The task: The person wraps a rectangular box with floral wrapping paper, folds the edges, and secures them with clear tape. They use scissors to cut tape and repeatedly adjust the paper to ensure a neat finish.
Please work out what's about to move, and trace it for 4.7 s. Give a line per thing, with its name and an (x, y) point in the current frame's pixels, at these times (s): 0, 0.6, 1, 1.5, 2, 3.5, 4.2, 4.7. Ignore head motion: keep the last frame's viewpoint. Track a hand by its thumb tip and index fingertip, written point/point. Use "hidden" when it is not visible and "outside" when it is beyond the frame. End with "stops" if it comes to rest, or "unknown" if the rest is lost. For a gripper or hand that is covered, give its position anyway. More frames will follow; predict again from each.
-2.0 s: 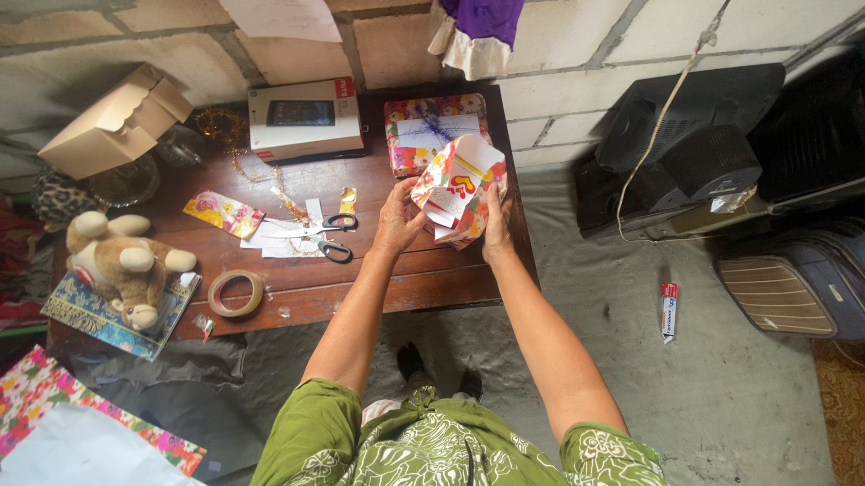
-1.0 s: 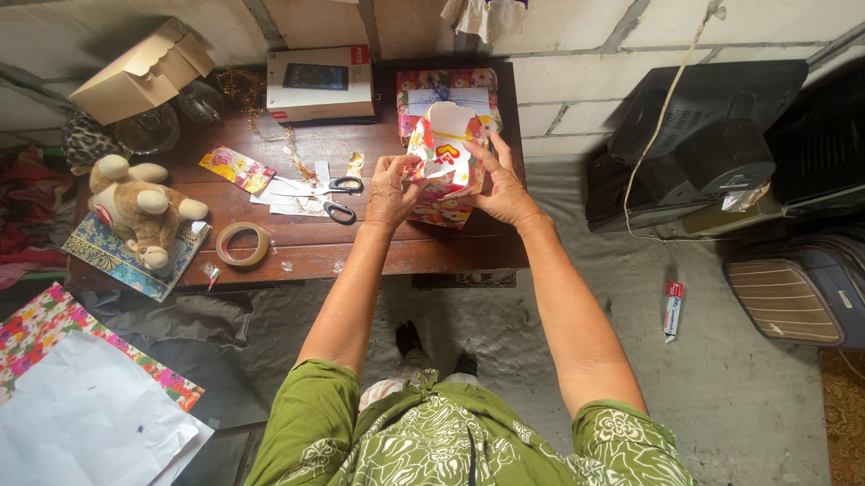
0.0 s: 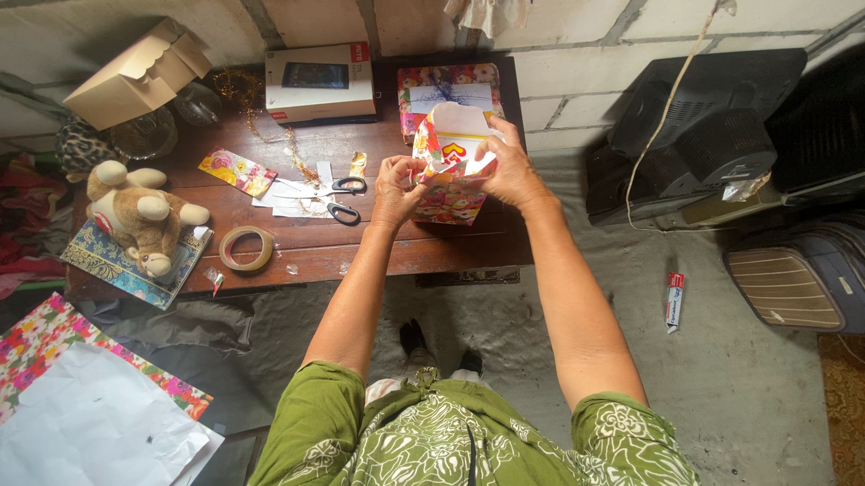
left hand: (435, 180)/(424, 168) (448, 190)/(430, 167) (440, 189)/(428, 167) (437, 190)/(431, 169) (438, 183)/(439, 166) (440, 191)/(445, 172) stops
right hand: (461, 188)/(480, 158) (474, 166)/(490, 158) (470, 167)/(500, 139) (467, 189)/(498, 158) (473, 188)/(492, 150) (484, 172)/(487, 142) (515, 141)/(520, 149) (485, 143)/(495, 149)

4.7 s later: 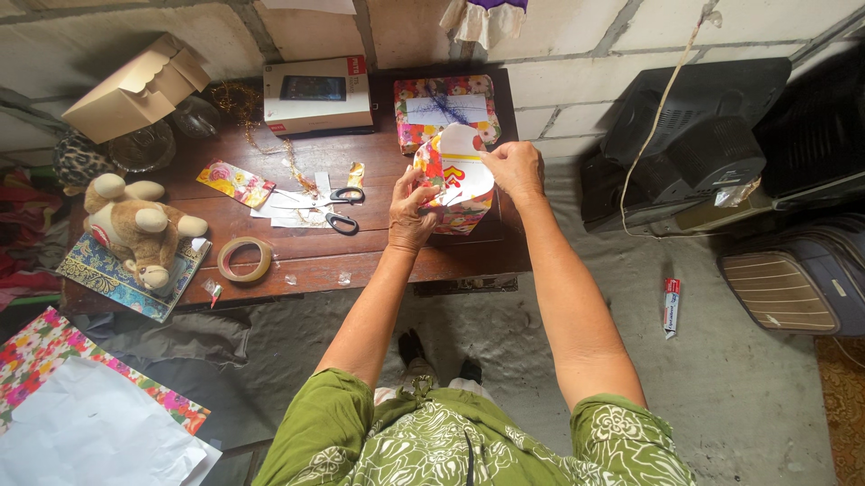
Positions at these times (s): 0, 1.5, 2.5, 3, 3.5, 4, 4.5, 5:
left hand: (434, 207)/(438, 191) (442, 199)/(443, 188) (443, 200)/(436, 192) (448, 199)/(442, 192) (443, 196)/(437, 188) (449, 189)/(439, 177) (452, 191)/(430, 159) (452, 189)/(426, 139)
right hand: (479, 156)/(490, 162) (459, 195)/(468, 164) (470, 207)/(497, 164) (469, 199)/(469, 183) (470, 191)/(476, 183) (471, 182)/(493, 158) (469, 179)/(497, 154) (472, 175)/(480, 173)

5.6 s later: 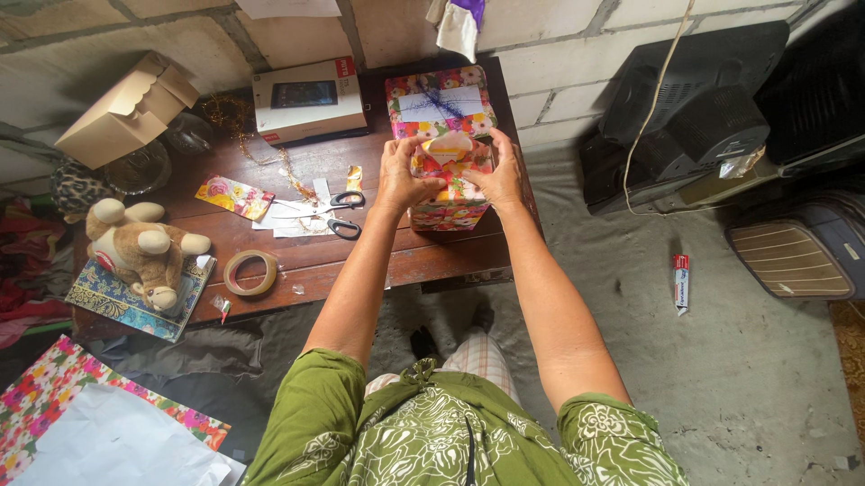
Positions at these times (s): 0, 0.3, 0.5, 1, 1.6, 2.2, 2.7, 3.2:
box wrapped in floral paper: (450, 184) (447, 186) (443, 186) (445, 192) (443, 194) (444, 193) (439, 194) (431, 195)
left hand: (443, 185)/(426, 141) (440, 181)/(424, 154) (440, 183)/(426, 160) (431, 169)/(421, 168) (415, 172)/(405, 153) (413, 187)/(406, 177) (429, 212)/(414, 184) (422, 210)/(403, 186)
right hand: (462, 174)/(490, 128) (454, 174)/(469, 136) (454, 178)/(462, 163) (456, 178)/(463, 170) (457, 181)/(485, 149) (458, 180)/(482, 149) (457, 188)/(456, 174) (455, 216)/(450, 174)

